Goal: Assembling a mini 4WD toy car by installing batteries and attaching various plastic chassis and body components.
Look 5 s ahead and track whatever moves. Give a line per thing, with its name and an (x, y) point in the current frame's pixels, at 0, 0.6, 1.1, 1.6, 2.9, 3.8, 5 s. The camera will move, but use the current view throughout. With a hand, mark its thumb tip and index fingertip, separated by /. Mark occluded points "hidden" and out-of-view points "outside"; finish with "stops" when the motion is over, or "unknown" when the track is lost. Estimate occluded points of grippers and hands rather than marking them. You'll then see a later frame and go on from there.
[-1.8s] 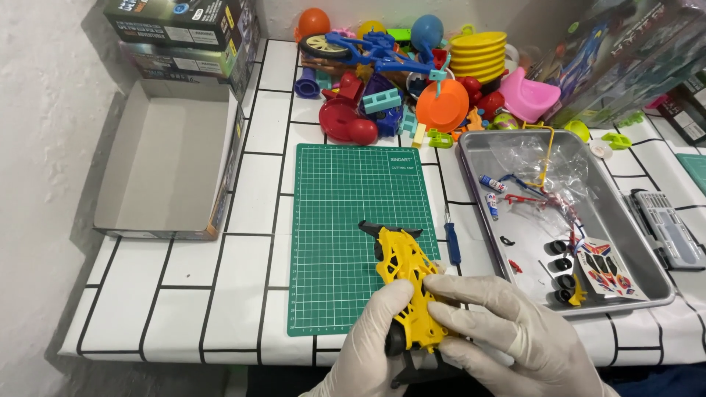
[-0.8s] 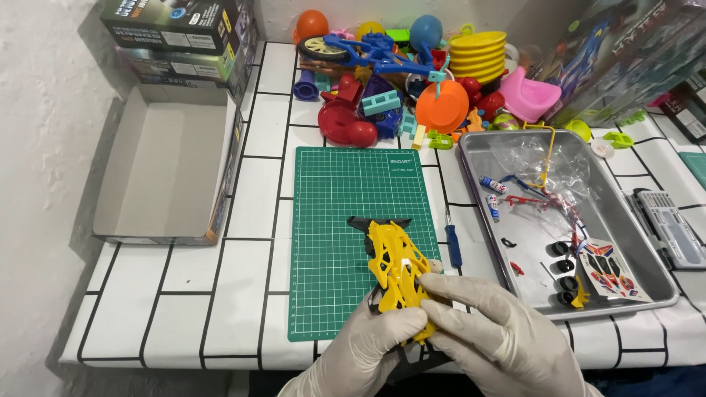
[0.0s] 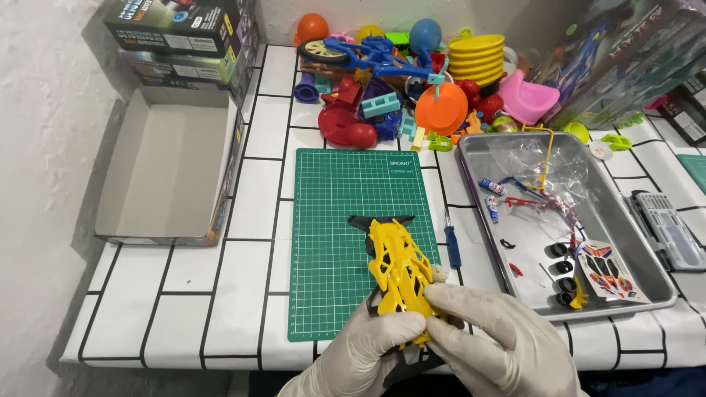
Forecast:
yellow and black toy car: (400, 282) (393, 279) (411, 298) (430, 339) (415, 283) (429, 291) (418, 287)
small black plastic clip: (507, 244) (507, 244) (507, 244) (507, 244) (506, 247) (473, 323) (448, 284)
left hand: (422, 314)/(445, 274) (411, 282)/(429, 264) (358, 313)/(429, 330) (426, 347)/(437, 308) (410, 283)/(419, 259) (422, 287)/(435, 263) (404, 286)/(424, 261)
right hand: (437, 339)/(431, 321) (420, 325)/(419, 297) (426, 327)/(434, 284) (437, 376)/(441, 314) (511, 250)/(495, 243) (481, 332)/(475, 287) (460, 303)/(452, 279)

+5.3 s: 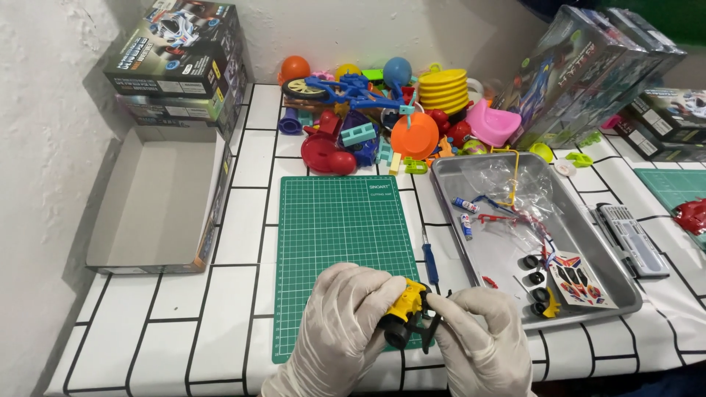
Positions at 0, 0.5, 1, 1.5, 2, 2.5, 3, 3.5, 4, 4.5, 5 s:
yellow and black toy car: (399, 307) (406, 315) (411, 325) (412, 324) (400, 320) (402, 321) (406, 323) (412, 330) (412, 324) (396, 281) (392, 196)
small black plastic clip: (425, 300) hidden hidden hidden (431, 304) (435, 307) (440, 309) hidden hidden hidden hidden
left hand: (389, 300)/(400, 281) (403, 313)/(409, 288) (416, 332)/(419, 297) (422, 345)/(418, 300) (407, 334)/(407, 302) (404, 339)/(410, 305) (409, 343)/(415, 308) (418, 359)/(418, 309) (414, 338)/(419, 303) (389, 293)/(412, 284) (342, 202)/(380, 189)
right hand: (441, 319)/(436, 294) (446, 324)/(438, 305) (443, 343)/(439, 317) (451, 348)/(443, 320) (435, 350)/(431, 319) (441, 359)/(438, 328) (447, 358)/(436, 337) (452, 356)/(436, 341) (439, 334)/(429, 335) (470, 282)/(428, 242) (401, 219)/(387, 183)

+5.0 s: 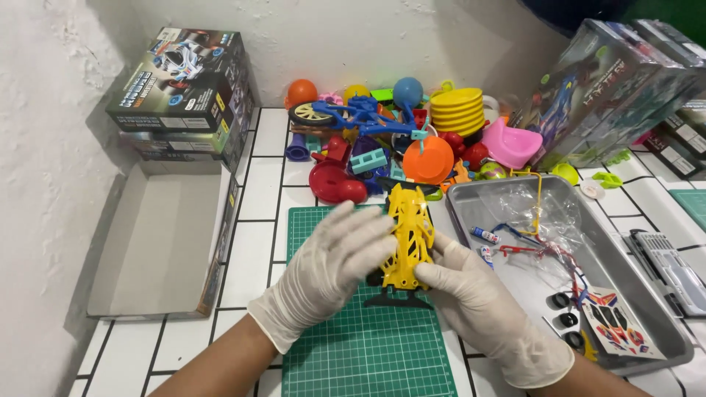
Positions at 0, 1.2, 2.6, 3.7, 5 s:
yellow and black toy car: (406, 240) (369, 260) (417, 319) (416, 339) (488, 361)
left hand: (352, 246)/(393, 237) (369, 250)/(377, 239) (422, 325)/(427, 296) (423, 333)/(433, 309) (478, 391)/(491, 344)
right hand: (417, 269)/(401, 223) (481, 232)/(470, 232) (522, 340)/(528, 297) (471, 323)/(490, 326) (535, 332)/(547, 321)

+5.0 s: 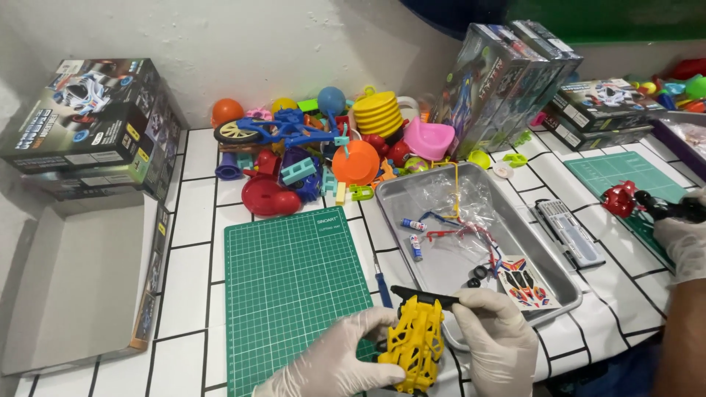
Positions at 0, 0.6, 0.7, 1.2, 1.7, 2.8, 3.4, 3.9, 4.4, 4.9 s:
yellow and black toy car: (416, 343) (427, 282) (448, 267) (515, 265) (464, 273) (410, 264) (401, 262) stops
left hand: (402, 372)/(416, 327) (412, 310)/(411, 266) (403, 291)/(402, 253) (298, 358)/(289, 251) (351, 303)/(366, 239) (415, 278)/(416, 258) (405, 278)/(401, 251) (415, 279)/(408, 248) (413, 277)/(406, 244) (412, 279)/(406, 250)
right hand: (456, 308)/(464, 297) (428, 310)/(420, 274) (450, 292)/(444, 259) (524, 279)/(525, 261) (475, 292)/(473, 267) (435, 297)/(428, 263) (430, 299)/(434, 301) (433, 298)/(445, 258) (433, 304)/(446, 283) (448, 290)/(440, 297)

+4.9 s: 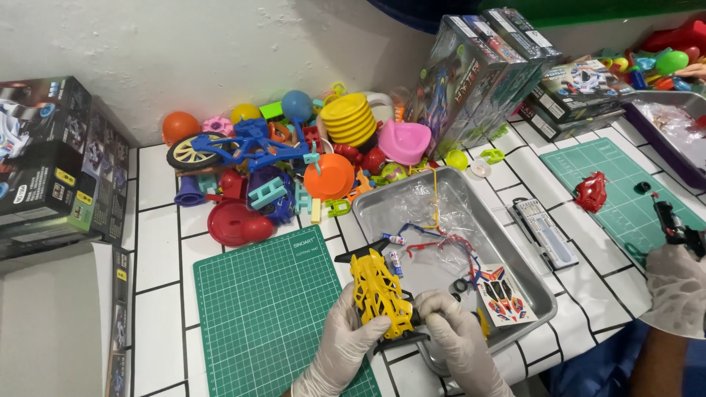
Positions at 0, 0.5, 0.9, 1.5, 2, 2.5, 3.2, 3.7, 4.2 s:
yellow and black toy car: (378, 293) (378, 293) (354, 278) (370, 281) (375, 287) (392, 309) (389, 352) stops
small red guide roller: hidden hidden hidden hidden hidden (445, 290) (440, 303) (429, 300) (429, 299)
left hand: (390, 316)/(384, 277) (389, 317)/(383, 282) (364, 297)/(355, 264) (379, 300)/(371, 269) (384, 306)/(377, 274) (398, 334)/(391, 289) (399, 387)/(397, 327) (394, 385)/(385, 318) (395, 388)/(387, 320)
right hand: (427, 315)/(420, 320) (412, 323)/(406, 317) (443, 325)/(445, 335) (467, 300)/(462, 283) (436, 290)/(436, 285) (448, 296)/(449, 288) (439, 313)/(442, 298) (426, 310)/(431, 293) (430, 310)/(432, 289)

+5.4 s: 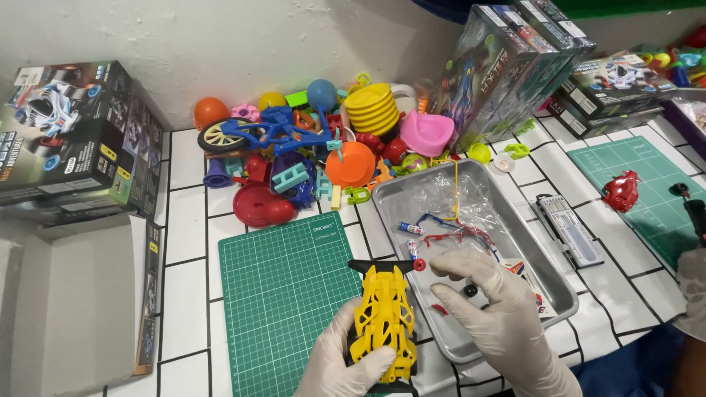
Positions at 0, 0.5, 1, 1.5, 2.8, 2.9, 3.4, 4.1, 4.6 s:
yellow and black toy car: (384, 323) (379, 309) (362, 329) (362, 304) (380, 358) (380, 357) (379, 360) (370, 355) (375, 354)
small red guide roller: (419, 265) (403, 251) (376, 267) (378, 252) (420, 322) (420, 323) (415, 319) stops
small red guide roller: hidden hidden (449, 286) (449, 286) (372, 300) (371, 301) (368, 304) (363, 295) (367, 295)
left hand: (390, 346)/(381, 294) (392, 329)/(378, 284) (361, 306)/(364, 288) (364, 281)/(366, 280) (398, 339)/(394, 337) (397, 340)/(397, 337) (397, 342)/(394, 339) (389, 332)/(386, 333) (391, 334)/(391, 331)
right hand: (435, 288)/(434, 263) (407, 321)/(398, 278) (378, 333)/(367, 309) (459, 287)/(454, 281) (378, 299)/(371, 299) (377, 300)/(368, 298) (374, 300)/(366, 301) (402, 298)/(397, 291) (384, 300)/(376, 283)

